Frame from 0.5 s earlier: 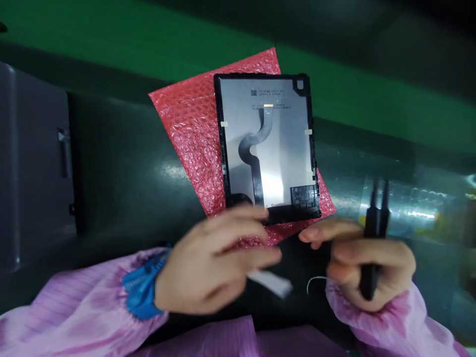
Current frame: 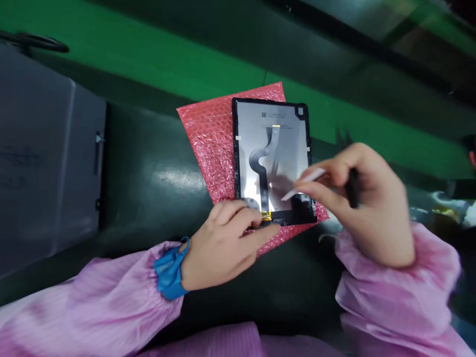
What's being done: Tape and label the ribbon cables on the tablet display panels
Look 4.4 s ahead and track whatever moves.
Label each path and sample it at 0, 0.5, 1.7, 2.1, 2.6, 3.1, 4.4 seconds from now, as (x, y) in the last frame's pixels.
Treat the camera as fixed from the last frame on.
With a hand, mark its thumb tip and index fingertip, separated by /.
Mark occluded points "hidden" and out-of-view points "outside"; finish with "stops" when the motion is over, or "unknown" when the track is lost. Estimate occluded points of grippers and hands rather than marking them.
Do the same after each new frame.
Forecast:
tablet display panel: (273, 161) (270, 162) (286, 161) (284, 42) (322, 17) stops
tablet display panel: hidden hidden outside outside outside outside (444, 126)
red bubble wrap bag: (242, 164) (242, 164) (261, 168) (262, 64) (329, 51) stops
red bubble wrap bag: hidden hidden outside outside outside outside (450, 131)
black tweezers: (352, 180) (281, 148) (424, 202) (426, 234) (415, 248) (400, 252) (420, 160)
white tape strip: (303, 183) (248, 165) (290, 46) stops
left hand: (257, 237)/(276, 230) (252, 223)/(268, 216) (262, 224)/(281, 201) (292, 113)/(291, 71) (339, 219)/(352, 199) unknown
right hand: (297, 191)/(341, 194) (244, 164)/(279, 158) (388, 183)/(402, 200) (462, 244)/(416, 221) (397, 230)/(393, 236) (386, 236)/(385, 246) (417, 154)/(414, 157)

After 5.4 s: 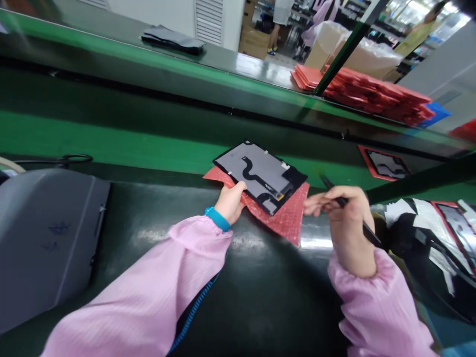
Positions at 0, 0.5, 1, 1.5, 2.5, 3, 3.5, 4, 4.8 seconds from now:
tablet display panel: (260, 176) (215, 224) (206, 221) (206, 220) (207, 220) (205, 228) (203, 239) (203, 239) (197, 232)
red bubble wrap bag: (264, 198) (217, 254) (205, 248) stops
black tweezers: (350, 209) (275, 261) (256, 275) (251, 277) (251, 277) (264, 267) (273, 276) (219, 273) (220, 214)
left hand: (252, 185)/(249, 176) (196, 241)/(178, 205) (193, 281)/(217, 266) (194, 278)/(216, 259) (197, 283)/(217, 274) (190, 307)/(217, 288) outside (211, 333)/(236, 305) (192, 251)/(203, 235)
right hand: (346, 201)/(323, 200) (266, 252)/(267, 261) (242, 271)/(252, 277) (236, 277)/(243, 278) (235, 277)/(243, 278) (255, 261)/(261, 264) (265, 267)/(256, 267) (174, 306)/(213, 272) (193, 225)/(215, 214)

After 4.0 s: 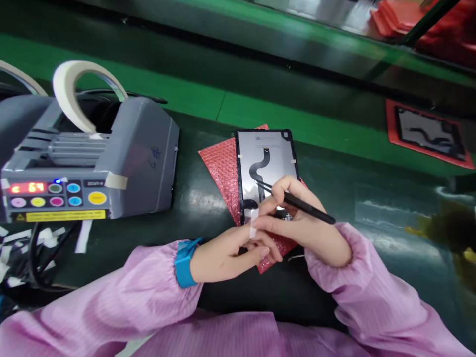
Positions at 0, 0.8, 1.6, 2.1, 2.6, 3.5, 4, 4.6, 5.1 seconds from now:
tablet display panel: (268, 175) (261, 171) (285, 138) (210, 60) stops
tablet display panel: (429, 133) (429, 133) (407, 118) (391, 116) (339, 144) (284, 186) (291, 190) (296, 188) (295, 188)
red bubble wrap bag: (253, 193) (253, 193) (271, 162) (247, 84) (216, 75) stops
red bubble wrap bag: (428, 134) (428, 134) (404, 120) (387, 117) (336, 151) (282, 192) (288, 193) stops
black tweezers: (295, 201) (278, 162) (384, 149) (423, 138) (360, 204) (375, 181) (394, 200) (379, 214) (387, 216)
white tape strip: hidden (242, 159) (219, 64) stops
clear sheet with yellow tape pieces: hidden hidden hidden hidden hidden (394, 188) (366, 188) (366, 194) (366, 194)
left hand: (278, 251)/(297, 238) (245, 193)/(254, 183) (268, 190)/(280, 169) (299, 122)/(298, 104) (329, 144)/(318, 135) (257, 180)/(253, 163) (268, 180)/(257, 163) (263, 233)/(287, 200) (263, 239)/(278, 197)
right hand: (255, 217)/(283, 203) (250, 169)/(272, 162) (385, 149)/(380, 142) (410, 143)/(418, 141) (340, 195)/(352, 203) (357, 175)/(361, 175) (382, 186)/(365, 178) (356, 201)/(360, 210) (365, 203)/(367, 216)

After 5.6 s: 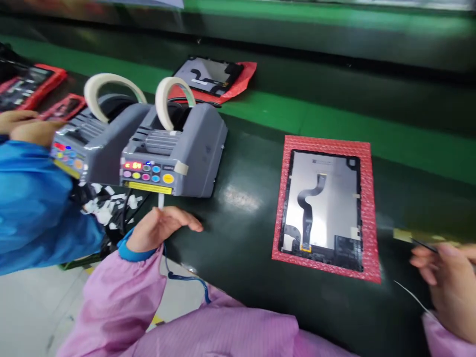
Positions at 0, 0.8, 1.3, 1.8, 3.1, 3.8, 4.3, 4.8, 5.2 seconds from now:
tablet display panel: (321, 208) (325, 195) (324, 193) (324, 193) (323, 195) (320, 193) (318, 191) (321, 193) (328, 198)
red bubble wrap bag: (326, 207) (326, 207) (326, 207) (326, 207) (326, 207) (326, 207) (326, 207) (326, 207) (331, 192)
black tweezers: (431, 264) (368, 274) (361, 274) (361, 275) (376, 301) (347, 204) (339, 196) (337, 178) (451, 241)
white tape strip: (161, 201) (302, 229) (304, 223) (305, 224) (320, 261) (307, 197) (303, 192) (305, 193) (353, 109)
left hand: (152, 213)/(190, 227) (288, 239)/(318, 240) (289, 237)/(327, 236) (289, 238)/(326, 238) (317, 285)/(327, 288) (307, 272)/(318, 253) (306, 261)/(319, 250) (306, 258)/(321, 250) (300, 259)/(330, 248)

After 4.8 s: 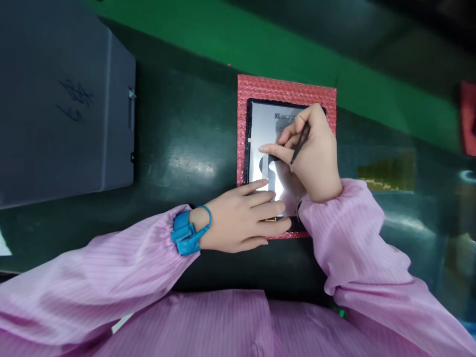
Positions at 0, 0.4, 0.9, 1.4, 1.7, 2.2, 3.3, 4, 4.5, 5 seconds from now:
tablet display panel: (286, 166) (292, 169) (317, 24) outside stops
tablet display panel: hidden outside outside outside outside outside (470, 64) (282, 176) (274, 174) (274, 174)
red bubble wrap bag: (286, 156) (291, 162) (299, 27) outside stops
red bubble wrap bag: (469, 117) (469, 117) (469, 117) (469, 117) (469, 117) (469, 117) (438, 56) (283, 144) (268, 139) (268, 139)
black tweezers: (301, 142) (387, 193) (399, 250) (443, 215) (430, 193) (423, 188) (473, 122) (408, 223) (369, 201) (383, 217)
white tape strip: (266, 167) (337, 16) stops
clear sheet with yellow tape pieces: (383, 172) (383, 172) (380, 205) (330, 176) (331, 180) (331, 179) (375, 199) stops
left hand: (269, 238)/(283, 225) (263, 235)/(292, 220) (333, 92)/(342, 61) (314, 222)/(337, 202) (317, 220)/(339, 200) (316, 221)/(338, 201) (348, 159)/(352, 141) (265, 154)/(256, 128) unknown
right hand: (264, 142)/(299, 136) (365, 181)/(386, 184) (391, 233)/(392, 237) (432, 199)/(402, 194) (414, 174)/(403, 179) (403, 171)/(409, 184) (456, 117)/(469, 120) (371, 207)/(374, 210) (347, 194)/(340, 192) (386, 217)/(353, 195)

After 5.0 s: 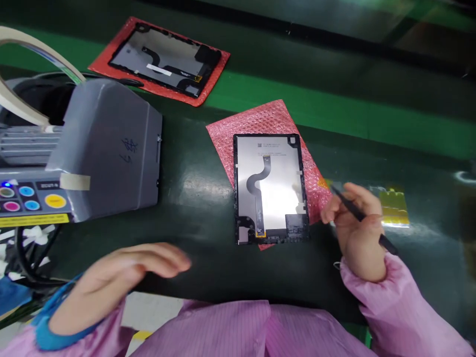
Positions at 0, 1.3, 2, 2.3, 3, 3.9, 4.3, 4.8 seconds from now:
tablet display panel: (270, 188) (271, 177) (271, 177) (271, 176) (271, 176) (270, 181) (268, 184) (268, 185)
black tweezers: (362, 218) (303, 256) (303, 258) (305, 260) (303, 258) (332, 229) (320, 175) (273, 171)
white tape strip: hidden (248, 240) (247, 240) (247, 241) (247, 241) (256, 218) (278, 185) (249, 187)
left hand: (149, 259)/(172, 270) (245, 230)/(271, 220) (244, 229)/(271, 220) (243, 229)/(271, 219) (243, 229)/(271, 219) (245, 219)/(275, 216) (241, 205)/(259, 178) (224, 194)/(247, 192)
right hand: (362, 217)/(337, 202) (284, 256)/(295, 254) (283, 255)/(294, 254) (283, 259)/(290, 256) (282, 253)/(292, 255) (283, 248)/(298, 238) (265, 188)/(304, 194) (243, 185)/(272, 179)

